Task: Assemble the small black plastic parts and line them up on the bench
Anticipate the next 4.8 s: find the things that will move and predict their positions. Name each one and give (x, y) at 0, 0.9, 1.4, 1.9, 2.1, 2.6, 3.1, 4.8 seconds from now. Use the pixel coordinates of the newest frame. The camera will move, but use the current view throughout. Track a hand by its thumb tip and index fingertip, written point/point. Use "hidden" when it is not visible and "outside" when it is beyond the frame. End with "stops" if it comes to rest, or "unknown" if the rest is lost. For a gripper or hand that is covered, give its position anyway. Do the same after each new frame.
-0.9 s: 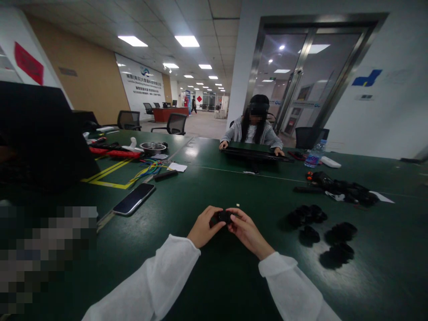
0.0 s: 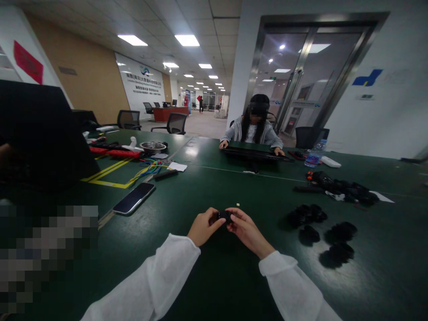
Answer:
black plastic threaded body: (227, 217) (226, 216) (227, 215) (227, 216) (226, 216) (262, 203) (291, 203) (376, 261)
black plastic ring nut: (219, 216) (219, 216) (219, 215) (217, 216) (215, 217) (205, 204) (204, 200) hidden
left hand: (224, 219)/(221, 217) (222, 222)/(226, 209) (224, 222)/(223, 208) (221, 214)/(218, 222) (217, 210)/(216, 223) (201, 198)/(209, 211) (205, 201)/(205, 199) (213, 207)/(217, 206)
right hand: (232, 217)/(229, 211) (233, 216)/(230, 210) (233, 217)/(230, 208) (231, 219)/(229, 210) (232, 219)/(230, 209) (268, 203)/(264, 202) (293, 203)/(287, 198) unknown

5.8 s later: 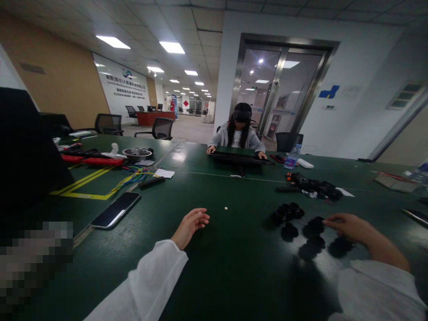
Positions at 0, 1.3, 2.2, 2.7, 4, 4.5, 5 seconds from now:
black plastic threaded body: (278, 218) hidden (217, 222) (217, 219) (215, 223) (216, 220) (217, 219)
left hand: (202, 213)/(206, 211) (201, 212)/(206, 211) (213, 231)/(215, 216) (212, 224)/(213, 214) (208, 222)/(209, 216) (211, 224)/(210, 211) (211, 225)/(211, 212)

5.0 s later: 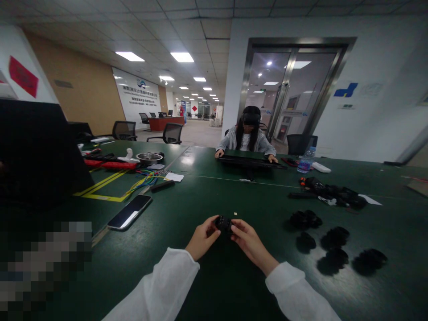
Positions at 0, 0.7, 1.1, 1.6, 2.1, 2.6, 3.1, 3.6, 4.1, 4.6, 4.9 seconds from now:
black plastic ring nut: (219, 223) (214, 231) (218, 225) (218, 226) (218, 229) (215, 231) (219, 226) (217, 228) (220, 225) (216, 230) (219, 227)
left hand: (220, 231)/(220, 217) (221, 229)/(221, 226) (220, 231)/(219, 217) (220, 230)/(219, 219) (224, 235)/(217, 231) (222, 231)/(218, 227) (221, 234)/(221, 216) (221, 229)/(221, 225) (222, 229)/(220, 224) (220, 229)/(221, 226) (223, 236)/(222, 218)
right hand: (233, 227)/(232, 222) (228, 237)/(228, 229) (231, 230)/(230, 225) (231, 232)/(231, 227) (232, 235)/(233, 227) (229, 241)/(230, 230) (232, 230)/(232, 225) (232, 234)/(230, 226) (233, 228)/(232, 224) (230, 236)/(228, 229) (233, 227)/(230, 225)

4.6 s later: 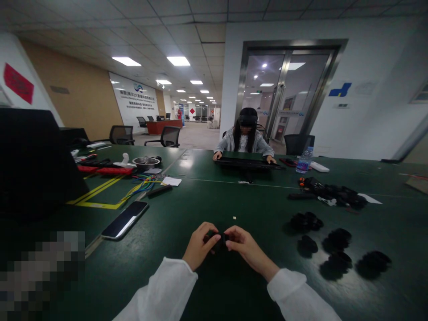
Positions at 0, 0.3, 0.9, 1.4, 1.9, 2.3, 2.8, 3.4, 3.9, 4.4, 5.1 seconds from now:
left hand: (219, 236)/(219, 233) (221, 243)/(221, 223) (220, 238)/(218, 229) (220, 237)/(214, 240) (217, 235)/(215, 246) (217, 239)/(218, 222) (219, 234)/(215, 237) (217, 235)/(217, 229) (220, 240)/(219, 229) (214, 230)/(213, 243) (219, 238)/(215, 236)
right hand: (229, 242)/(227, 235) (232, 233)/(229, 230) (232, 235)/(230, 230) (232, 236)/(231, 231) (234, 234)/(232, 229) (234, 233)/(233, 229) (232, 239)/(232, 232) (234, 234)/(232, 229) (234, 234)/(232, 229) (233, 237)/(232, 230) (236, 232)/(232, 229)

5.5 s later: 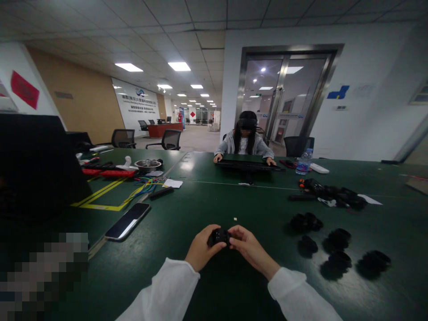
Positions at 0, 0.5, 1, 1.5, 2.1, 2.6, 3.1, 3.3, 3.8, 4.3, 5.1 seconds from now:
black plastic ring nut: (217, 236) (221, 234) (219, 235) (219, 233) (219, 232) (217, 237) (220, 231) (220, 231) (220, 231) (219, 233) (209, 231)
left hand: (224, 243)/(222, 229) (222, 246)/(223, 224) (221, 237)/(218, 240) (220, 240)/(221, 226) (222, 242)/(220, 225) (220, 236)/(213, 241) (218, 235)/(218, 241) (217, 234)/(219, 226) (217, 236)/(221, 225) (219, 236)/(221, 228) (214, 228)/(214, 235)
right hand: (232, 239)/(231, 234) (236, 231)/(233, 229) (234, 237)/(231, 229) (233, 239)/(231, 230) (233, 238)/(232, 229) (231, 245)/(229, 233) (235, 236)/(233, 228) (236, 235)/(233, 229) (235, 237)/(233, 229) stops

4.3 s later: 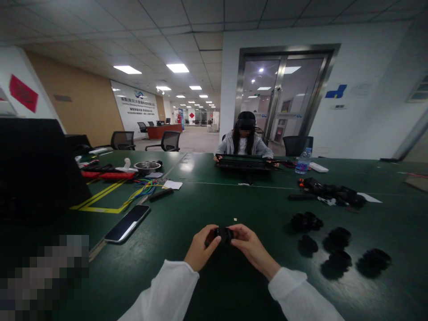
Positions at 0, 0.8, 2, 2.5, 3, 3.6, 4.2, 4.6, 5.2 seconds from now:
black plastic threaded body: (227, 235) (227, 234) (240, 257) (233, 248) (293, 233) (306, 223) (303, 227) (321, 239) (322, 239)
black plastic ring nut: (219, 234) (209, 232) (212, 234) (229, 232) (292, 224) hidden hidden hidden hidden
left hand: (219, 237)/(221, 229) (214, 229)/(214, 236) (209, 223)/(217, 237) (214, 227)/(223, 241) (202, 221)/(209, 225) stops
right hand: (234, 241)/(232, 230) (235, 239)/(233, 228) (235, 239)/(224, 236) (231, 230)/(228, 235) (287, 224)/(292, 231) (303, 212)/(306, 217) (304, 230)/(300, 225) (321, 231)/(320, 227) (294, 220)/(292, 217)

